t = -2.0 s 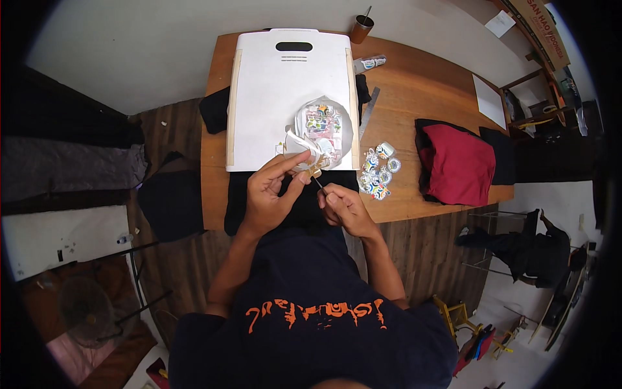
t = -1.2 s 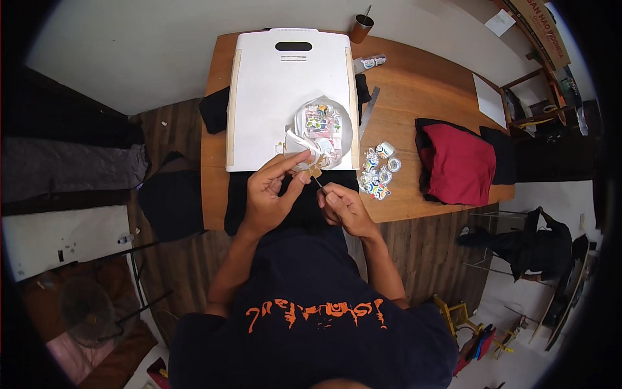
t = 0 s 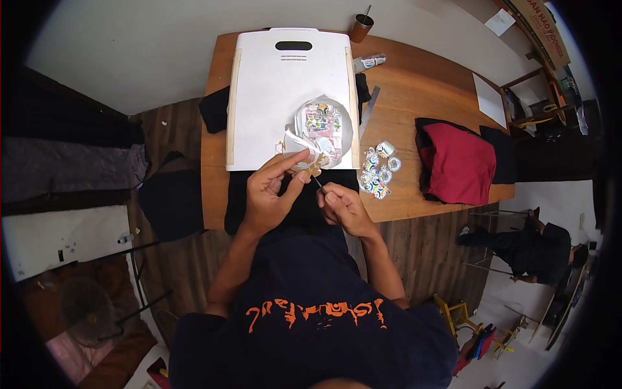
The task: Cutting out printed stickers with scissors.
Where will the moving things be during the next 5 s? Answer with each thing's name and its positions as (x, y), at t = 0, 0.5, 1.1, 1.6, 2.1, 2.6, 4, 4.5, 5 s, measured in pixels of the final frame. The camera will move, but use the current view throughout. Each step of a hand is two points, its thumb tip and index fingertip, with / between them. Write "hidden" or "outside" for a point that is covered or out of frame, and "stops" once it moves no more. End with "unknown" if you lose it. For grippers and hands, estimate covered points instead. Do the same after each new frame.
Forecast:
right hand: (325, 192)/(318, 204) (324, 192)/(318, 203) (324, 192)/(318, 204) (321, 192)/(325, 175) (318, 189)/(328, 173) stops

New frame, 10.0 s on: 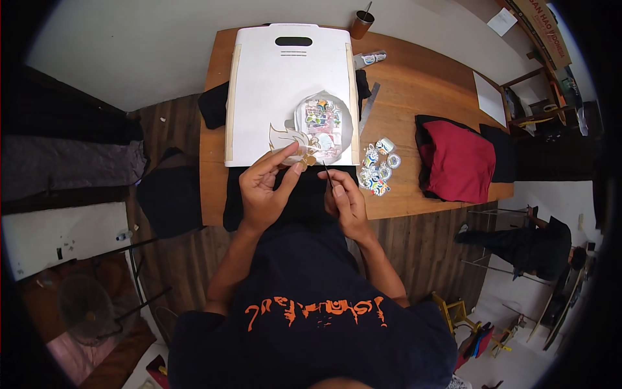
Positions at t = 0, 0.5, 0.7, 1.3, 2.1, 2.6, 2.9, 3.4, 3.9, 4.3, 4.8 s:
right hand: (331, 183)/(318, 170) (330, 179)/(312, 168) (322, 186)/(305, 178) (324, 188)/(306, 188) (324, 189)/(307, 191) unknown

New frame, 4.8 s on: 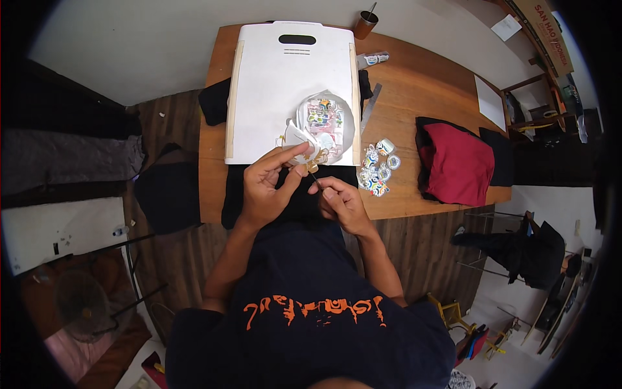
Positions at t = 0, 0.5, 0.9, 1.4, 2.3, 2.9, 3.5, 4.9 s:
white and gold winged sticker: (304, 148) (304, 148) (304, 149) (304, 149) (306, 148) (300, 143) (295, 149) (303, 161)
black thread snip scissors: (320, 187) (320, 187) (320, 187) (320, 187) (321, 188) (333, 183) (329, 181) (345, 167)
left hand: (297, 165)/(301, 139) (297, 165)/(301, 140) (298, 167)/(301, 141) (299, 167)/(301, 140) (299, 165)/(301, 139) (293, 157)/(297, 136) (290, 165)/(288, 142) (295, 174)/(292, 160)
right hand: (321, 189)/(308, 188) (321, 191)/(308, 189) (321, 190)/(308, 188) (321, 188)/(308, 188) (322, 187)/(309, 187) (335, 179)/(319, 166) (330, 174)/(316, 164) (319, 167)/(321, 168)

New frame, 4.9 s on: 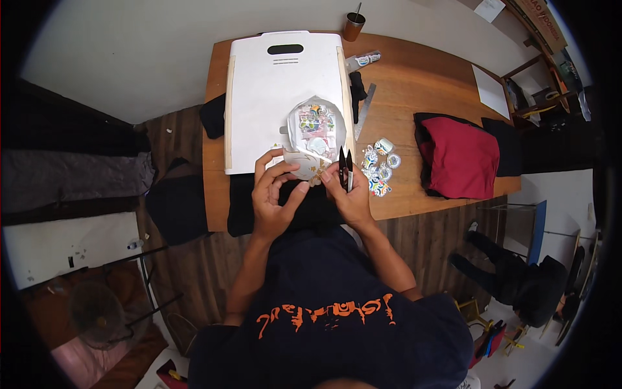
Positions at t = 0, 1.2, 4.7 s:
black thread snip scissors: (346, 169) (329, 179) (329, 183)
left hand: (298, 180)/(293, 166) (302, 168)/(293, 146) (306, 172)/(297, 150)
right hand: (320, 171)/(323, 172) (333, 177)/(316, 186) (335, 177)/(318, 191)

